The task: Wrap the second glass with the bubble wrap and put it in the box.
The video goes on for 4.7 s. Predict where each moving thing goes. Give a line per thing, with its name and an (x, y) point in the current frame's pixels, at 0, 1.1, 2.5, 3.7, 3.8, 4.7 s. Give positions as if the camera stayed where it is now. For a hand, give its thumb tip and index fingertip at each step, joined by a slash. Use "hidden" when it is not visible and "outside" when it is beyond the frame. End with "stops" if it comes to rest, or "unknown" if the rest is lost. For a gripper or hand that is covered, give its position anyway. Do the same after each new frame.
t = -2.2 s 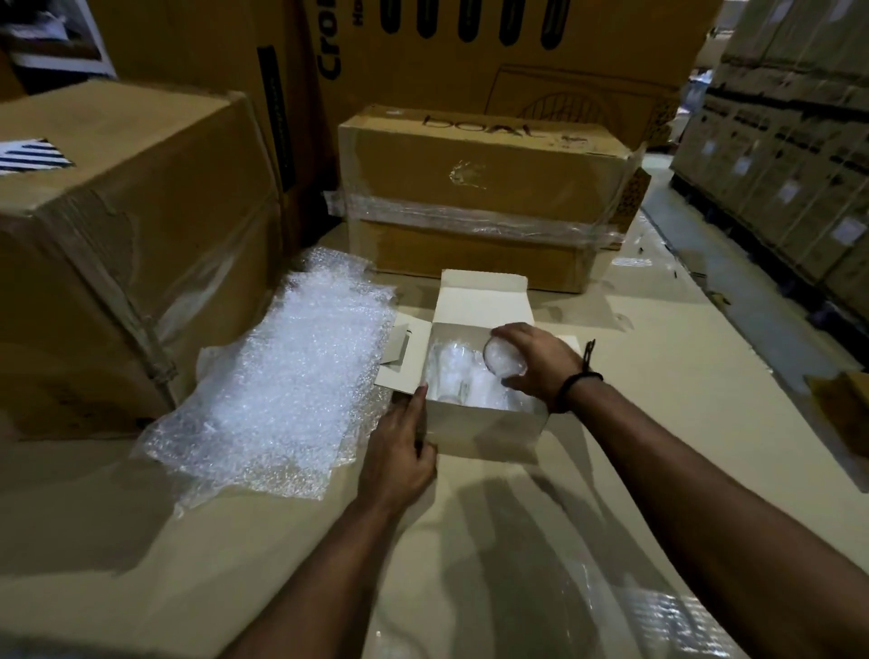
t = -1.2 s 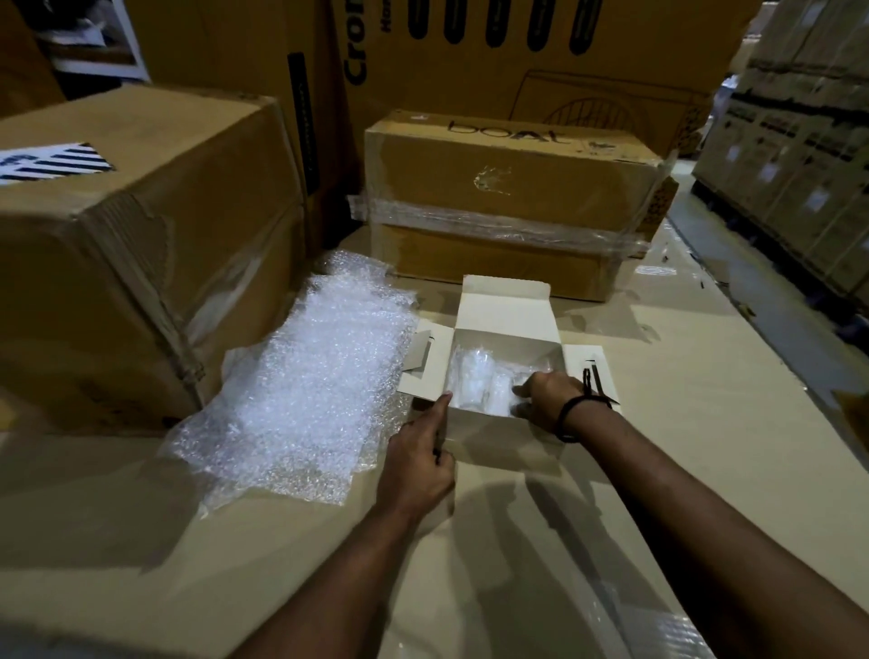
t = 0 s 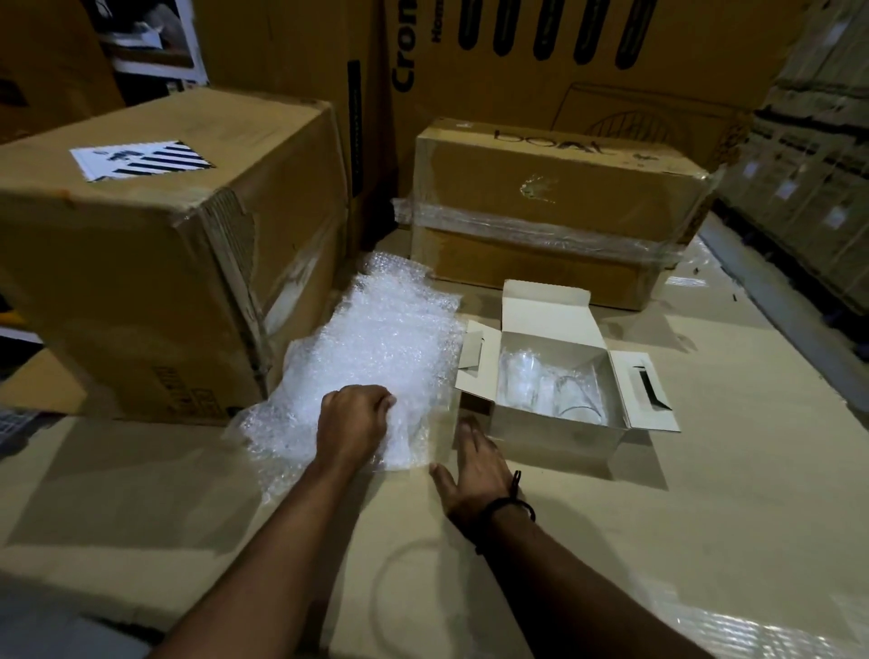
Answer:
bubble wrap sheet: (369, 380) (566, 536) (613, 547) (577, 520) (575, 521) (567, 500)
left hand: (388, 398)/(384, 413) (524, 520)/(512, 469) (568, 527)/(560, 500) (515, 524)/(536, 502) (512, 549)/(530, 525) (520, 502)/(524, 473)
right hand: (435, 458)/(465, 414) (626, 484)/(629, 462) (609, 480)/(613, 469) (622, 494)/(610, 485) (626, 515)/(610, 504) (607, 505)/(586, 468)

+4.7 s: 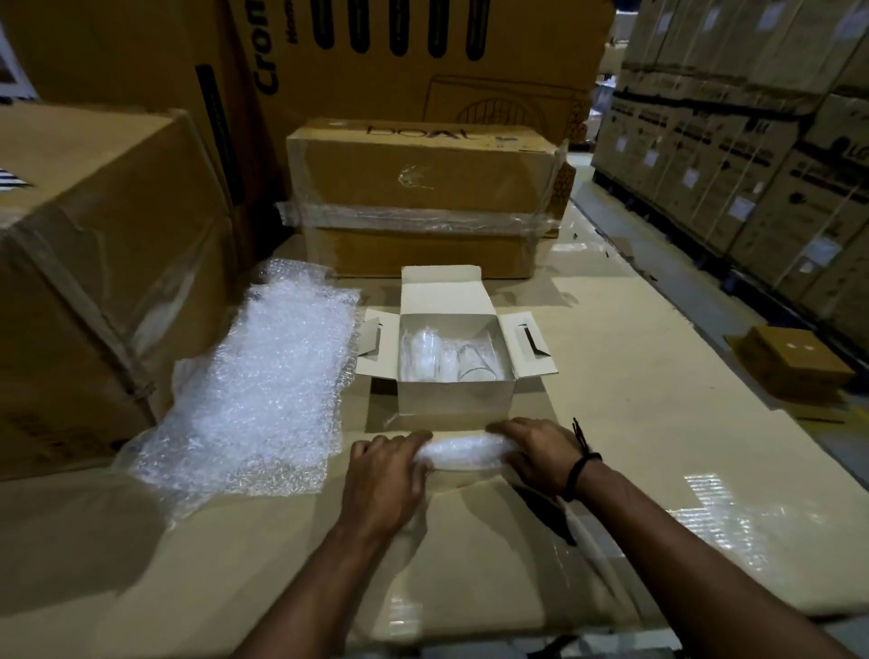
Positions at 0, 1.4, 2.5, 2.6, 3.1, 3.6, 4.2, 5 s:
bubble wrap sheet: (466, 451) (447, 332) (438, 343) (442, 340) (454, 339) (449, 338) (446, 339) (453, 341)
left hand: (428, 464)/(429, 437) (407, 328)/(414, 318) (416, 333)/(420, 323) (416, 332)/(418, 327) (431, 316)/(437, 317) (419, 312)/(419, 317) (409, 330)/(421, 324) (400, 326)/(412, 319)
right hand: (506, 449)/(487, 421) (494, 346)/(483, 337) (461, 335)/(435, 334) (474, 320)/(446, 321) (495, 335)/(479, 338) (476, 320)/(461, 326) (461, 317)/(471, 335) (450, 273)/(453, 334)

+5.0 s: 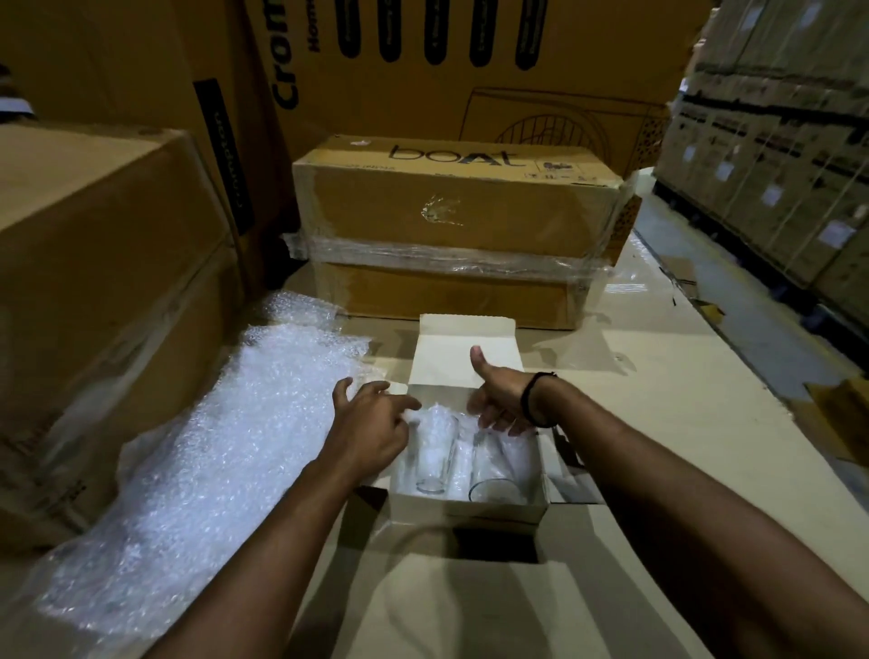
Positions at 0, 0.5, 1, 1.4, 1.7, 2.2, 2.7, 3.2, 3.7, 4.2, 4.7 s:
bubble wrap sheet: (217, 462) (217, 462) (215, 504) (132, 619) outside outside outside outside outside outside outside
left hand: (401, 411)/(420, 398) (267, 531)/(259, 510) (265, 512)/(266, 508) (243, 572)/(254, 562) (255, 642)/(272, 619) (231, 572)/(269, 578) (233, 600)/(246, 568) outside/(389, 635) outside outside/(464, 622) outside
right hand: (471, 344)/(471, 416) (392, 456)/(399, 462) (317, 600)/(327, 559) (335, 514)/(332, 541) (306, 529)/(290, 497) (433, 619)/(436, 620) outside/(489, 619) (502, 623)/(510, 591) (558, 614)/(572, 561) outside/(621, 585) (554, 656)/(550, 557)

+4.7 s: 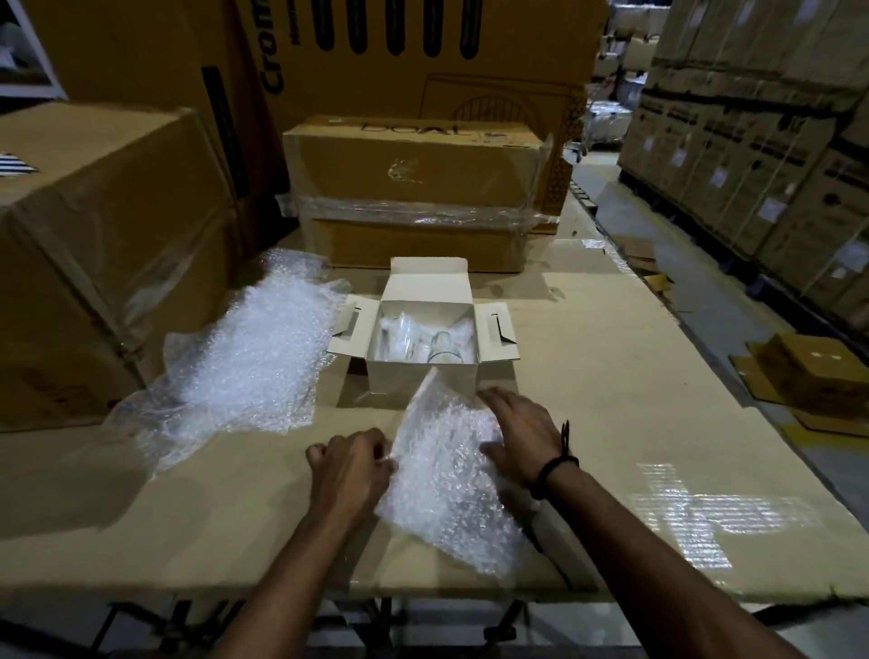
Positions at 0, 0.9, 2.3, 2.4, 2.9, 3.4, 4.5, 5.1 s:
bubble wrap sheet: (448, 473) (442, 434) (417, 440) (419, 443) (428, 444) (426, 342) (419, 348) (425, 358)
left hand: (391, 456)/(382, 457) (357, 445)/(378, 429) (358, 465)/(375, 453) (373, 461)/(377, 444) (366, 449)/(375, 439) (372, 339)/(377, 335) (382, 363)/(408, 358) (404, 348)/(424, 340)
right hand: (478, 442)/(477, 385) (491, 453)/(487, 434) (475, 465)/(469, 457) (470, 478)/(473, 466) (483, 448)/(461, 421) (494, 343)/(475, 338) (448, 354)/(430, 356) (457, 353)/(429, 347)

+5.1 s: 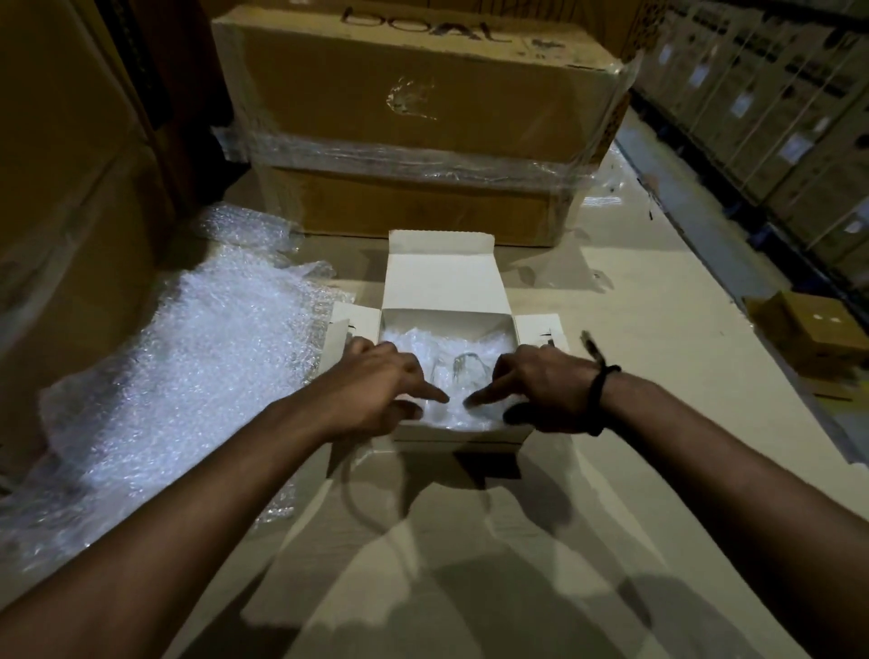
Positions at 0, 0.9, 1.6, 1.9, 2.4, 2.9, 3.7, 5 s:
bubble wrap sheet: (455, 416) (457, 414) (466, 424) (471, 424) (450, 423) stops
bubble wrap sheet: hidden hidden hidden hidden hidden hidden (195, 391) (204, 409)
left hand: (425, 405)/(454, 390) (426, 402)/(417, 380) (433, 415)/(454, 418) (406, 411)/(467, 416) (406, 404)/(381, 387) (403, 393)/(395, 356) (450, 420)/(396, 319) (207, 459)/(214, 457)
right hand: (502, 411)/(459, 396) (516, 418)/(504, 396) (510, 402)/(486, 408) (522, 407)/(498, 411) (486, 418)/(514, 401) (506, 411)/(502, 371) (441, 426)/(464, 362) (301, 516)/(310, 454)

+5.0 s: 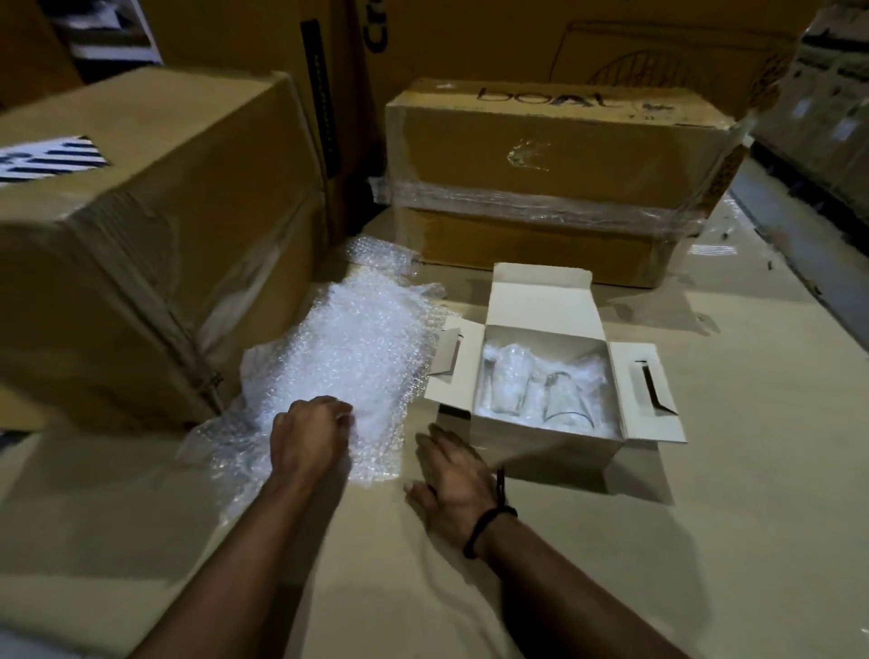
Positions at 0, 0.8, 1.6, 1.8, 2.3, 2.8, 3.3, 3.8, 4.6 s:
bubble wrap sheet: (346, 380) (309, 403) (453, 538) (462, 547) (512, 602) (526, 618) (581, 632) (605, 611) (530, 588)
left hand: (341, 422)/(344, 422) (346, 454)/(348, 461) (366, 463)/(345, 437) (358, 478)/(335, 455) (365, 530)/(366, 505) (413, 576)/(400, 528) (467, 617)/(481, 540) (559, 621)/(543, 535) (474, 552)/(469, 510)
right hand: (408, 479)/(418, 433) (374, 421)/(372, 424) (539, 496)/(545, 452) (572, 545)/(562, 490) (584, 521)/(585, 474) (554, 510)/(556, 494) (546, 472)/(561, 420) (645, 546)/(675, 471) (594, 518)/(552, 450)

